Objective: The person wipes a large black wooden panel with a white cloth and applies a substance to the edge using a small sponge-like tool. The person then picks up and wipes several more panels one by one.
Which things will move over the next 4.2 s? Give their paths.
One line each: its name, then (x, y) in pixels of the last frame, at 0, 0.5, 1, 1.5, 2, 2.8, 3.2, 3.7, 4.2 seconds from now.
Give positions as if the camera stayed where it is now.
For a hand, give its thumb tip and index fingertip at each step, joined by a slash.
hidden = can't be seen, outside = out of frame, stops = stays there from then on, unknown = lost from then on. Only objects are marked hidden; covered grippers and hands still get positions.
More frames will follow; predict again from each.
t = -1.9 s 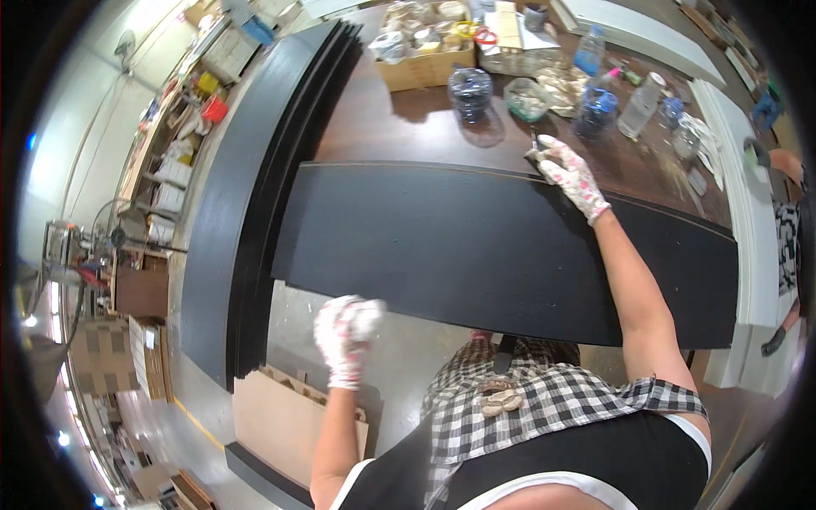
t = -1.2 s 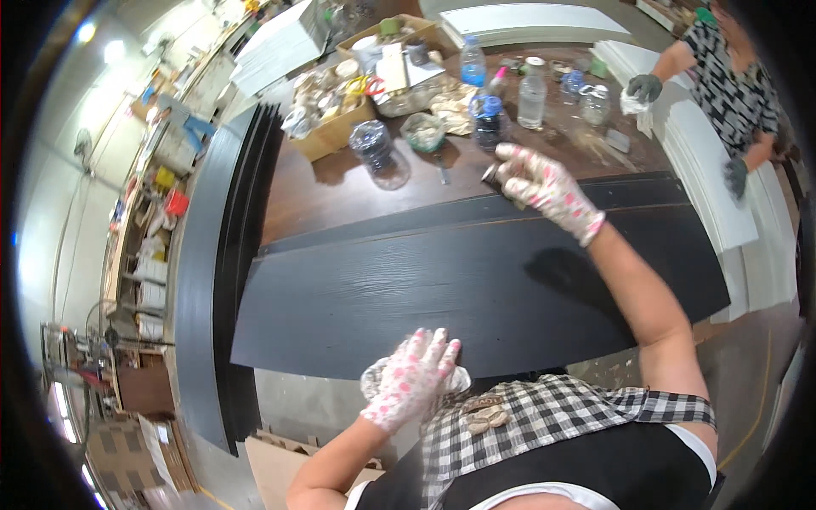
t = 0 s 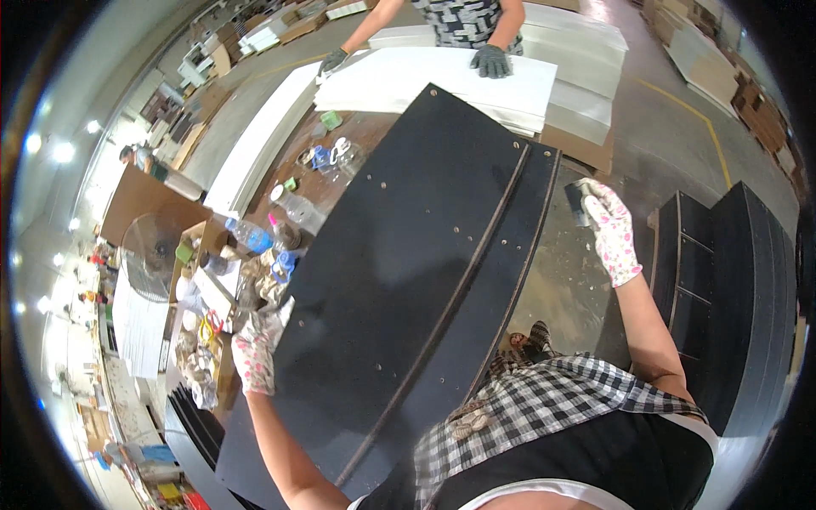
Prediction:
large black wooden panel: (370, 293) (397, 306) (410, 267) (425, 263) (428, 267) (444, 252) (430, 311) (376, 440) (352, 474)
white cloth: (268, 325) (286, 357) (286, 403) (308, 417) (315, 431) (322, 425) (334, 418) (446, 311) outside
small sanding sponge: (576, 201) (560, 220) (547, 169) (487, 132) (514, 101) (542, 67) (483, 85) (424, 154) (448, 123)
left hand: (268, 327)/(263, 312) (279, 352)/(284, 354) (262, 407)/(263, 408) (274, 419)/(287, 424) (277, 433)/(290, 430) (285, 416)/(289, 412) (311, 419)/(299, 411) (438, 326)/(397, 296) outside
right hand: (585, 200)/(581, 184) (567, 221)/(564, 202) (546, 182)/(546, 160) (494, 155)/(490, 121) (524, 111)/(521, 84) (539, 77)/(540, 60) (494, 95)/(490, 64) (431, 146)/(407, 111) (415, 114)/(399, 93)

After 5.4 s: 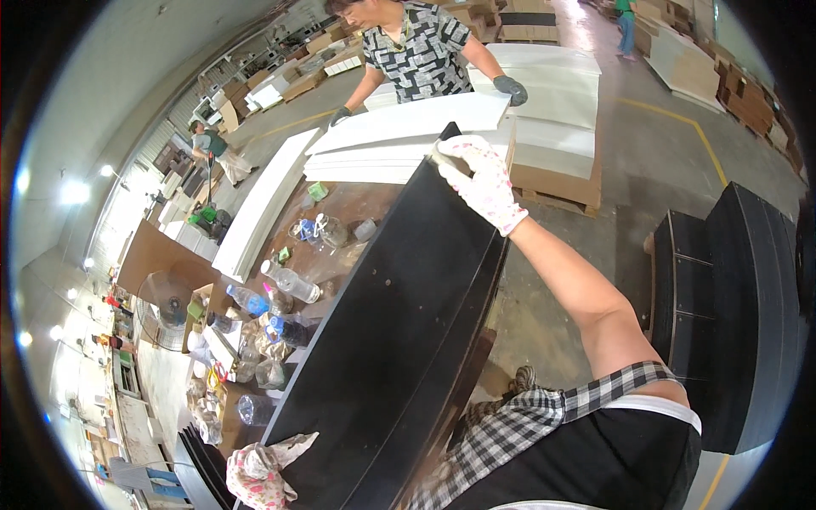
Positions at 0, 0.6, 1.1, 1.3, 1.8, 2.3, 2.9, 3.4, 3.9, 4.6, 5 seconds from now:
large black wooden panel: (372, 344) (375, 337) (363, 355) (368, 360) (392, 374) (410, 365) (410, 365) (410, 365) (410, 365) (405, 433) (410, 427)
white cloth: (278, 456) (281, 450) (262, 416) (277, 401) (315, 407) (389, 328) (405, 244) (413, 249) (352, 505) outside outside
small sanding sponge: (446, 156) (442, 155) (502, 220) (525, 250) (513, 275) (530, 275) (571, 273) (530, 246) (396, 354) (403, 435) (481, 425)
left hand: (256, 449)/(251, 449) (257, 445)/(253, 445) (246, 405)/(246, 406) (271, 387)/(284, 391) (307, 399)/(312, 408) (408, 333)/(393, 322) (406, 241)/(400, 231) (418, 256)/(406, 239) (358, 509)/(343, 506) outside outside
right hand: (446, 169)/(445, 149) (443, 167)/(441, 149) (506, 228)/(507, 215) (530, 255)/(532, 242) (516, 280)/(513, 265) (534, 275)/(532, 261) (576, 276)/(576, 263) (535, 246)/(532, 232) (404, 347)/(390, 340) (397, 433)/(392, 428) (472, 419)/(470, 416)

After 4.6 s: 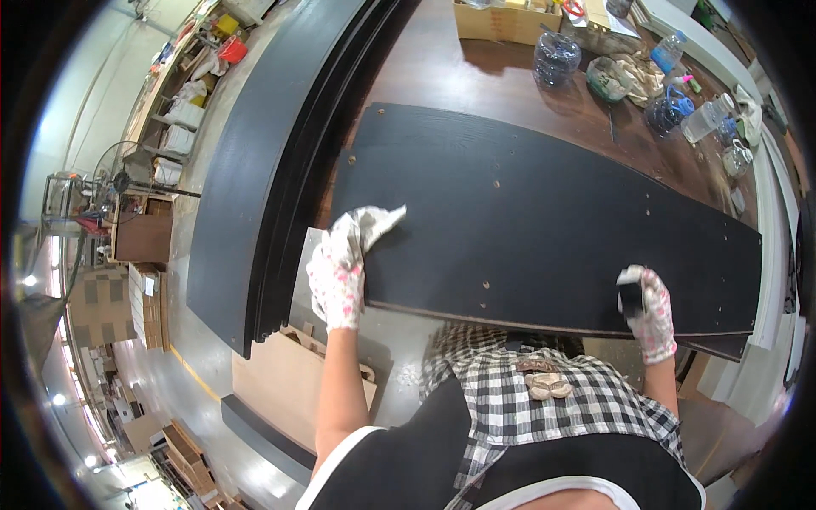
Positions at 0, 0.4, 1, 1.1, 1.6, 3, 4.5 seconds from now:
large black wooden panel: (535, 236) (537, 236) (509, 231) (488, 221) (299, 190) (282, 228) (255, 248)
white cloth: (361, 229) (321, 241) (234, 288) (209, 306) (188, 383) (216, 358) (215, 355)
small sanding sponge: (630, 295) (621, 363) (632, 371) (629, 362) (356, 205) (171, 311) (175, 225)
left hand: (346, 246)/(326, 234) (318, 255)/(315, 244) (233, 309)/(219, 291) (212, 326)/(202, 310) (191, 385)/(183, 381) (216, 369)/(216, 363) (215, 372)/(211, 362)
right hand: (642, 295)/(626, 274) (634, 356)/(625, 347) (649, 378)/(640, 352) (646, 372)/(634, 342) (368, 210)/(366, 199) (173, 309)/(169, 309) (179, 228)/(173, 223)

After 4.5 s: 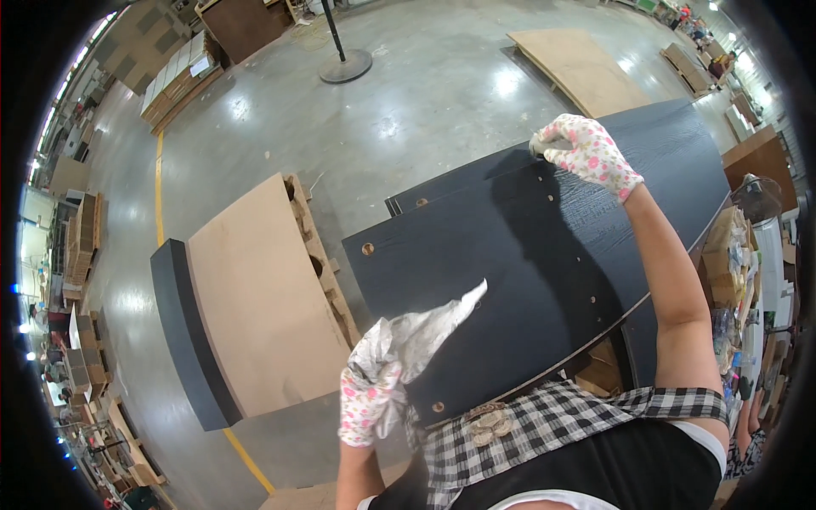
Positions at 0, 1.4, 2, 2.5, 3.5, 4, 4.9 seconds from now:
large black wooden panel: (542, 261) (552, 244) (553, 235) (619, 234) (631, 240) (686, 321) (686, 321)
white cloth: (411, 338) (353, 282) (361, 269) (425, 180) (468, 223) (402, 188) (658, 301)
small sanding sponge: (542, 148) (611, 195) (623, 199) (690, 293) (694, 293) (692, 290) (687, 375)
left hand: (393, 362)/(375, 331) (369, 278)/(365, 261) (388, 263)/(372, 231) (439, 216)/(437, 198) (473, 236)/(471, 212) (412, 191)/(413, 185) (625, 355)/(643, 332)
right hand: (544, 159)/(539, 139) (617, 195)/(619, 181) (635, 206)/(639, 189) (687, 306)/(696, 296) (696, 304)/(704, 295) (699, 303)/(707, 288) (693, 384)/(697, 378)

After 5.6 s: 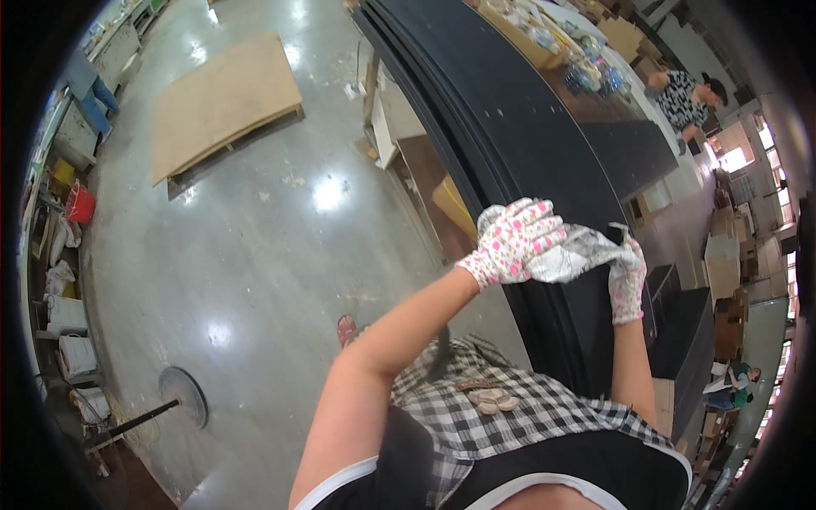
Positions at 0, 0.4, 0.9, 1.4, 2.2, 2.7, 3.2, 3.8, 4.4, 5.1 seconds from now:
white cloth: (555, 250) (546, 200) (504, 122) outside (529, 253) (538, 362) (468, 429) (482, 291) (522, 241) (508, 250)
small sanding sponge: (618, 236) (619, 241) (635, 262) (630, 265) (590, 211) (557, 439) (485, 475) (510, 433) (552, 427) (596, 325)
left hand: (530, 271)/(563, 234) (518, 222)/(551, 185) (478, 148)/(502, 107) (398, 6)/(403, 4) (487, 264)/(536, 238) (514, 361)/(546, 352) (459, 420)/(463, 424) (462, 276)/(485, 262) (498, 240)/(517, 231) (481, 260)/(507, 242)
right hand: (626, 251)/(624, 236) (636, 241)/(632, 231) (646, 267)/(643, 262) (634, 263)/(637, 262) (604, 220)/(608, 217) (558, 450)/(563, 437) (481, 483)/(486, 478) (508, 438)/(515, 441) (550, 431)/(558, 429) (597, 330)/(602, 323)

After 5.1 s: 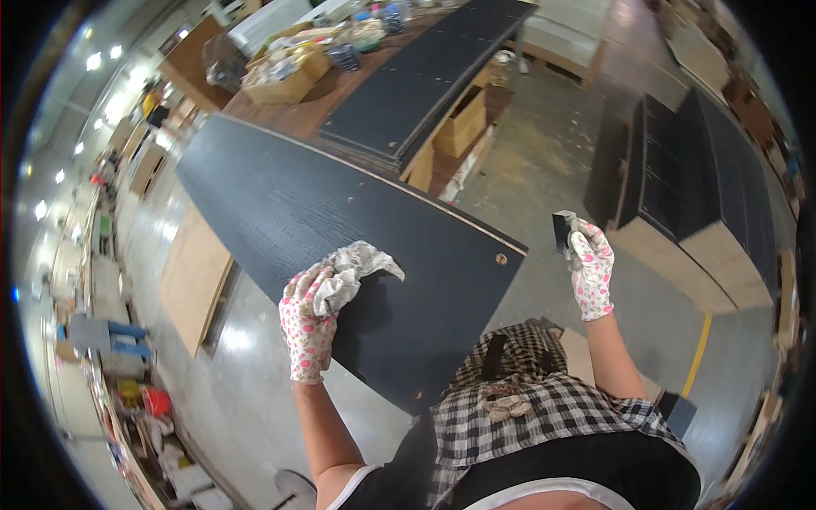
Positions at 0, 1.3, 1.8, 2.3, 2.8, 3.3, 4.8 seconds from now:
white cloth: (348, 272) (393, 88) (448, 76) (428, 80) (423, 79) (429, 79) (434, 103)
small sanding sponge: (564, 231) (498, 71) (416, 48) (362, 96) (304, 151) (326, 123) (321, 134)
left hand: (329, 307)/(330, 271) (394, 96)/(385, 85) (443, 82)/(435, 72) (425, 84)/(420, 81) (427, 86)/(424, 88) (426, 83)/(428, 90) (430, 104)/(429, 108)
right hand: (570, 236)/(571, 221) (504, 70)/(500, 64) (423, 50)/(417, 47) (366, 97)/(360, 96) (308, 151)/(301, 153) (330, 128)/(321, 128) (332, 129)/(328, 130)

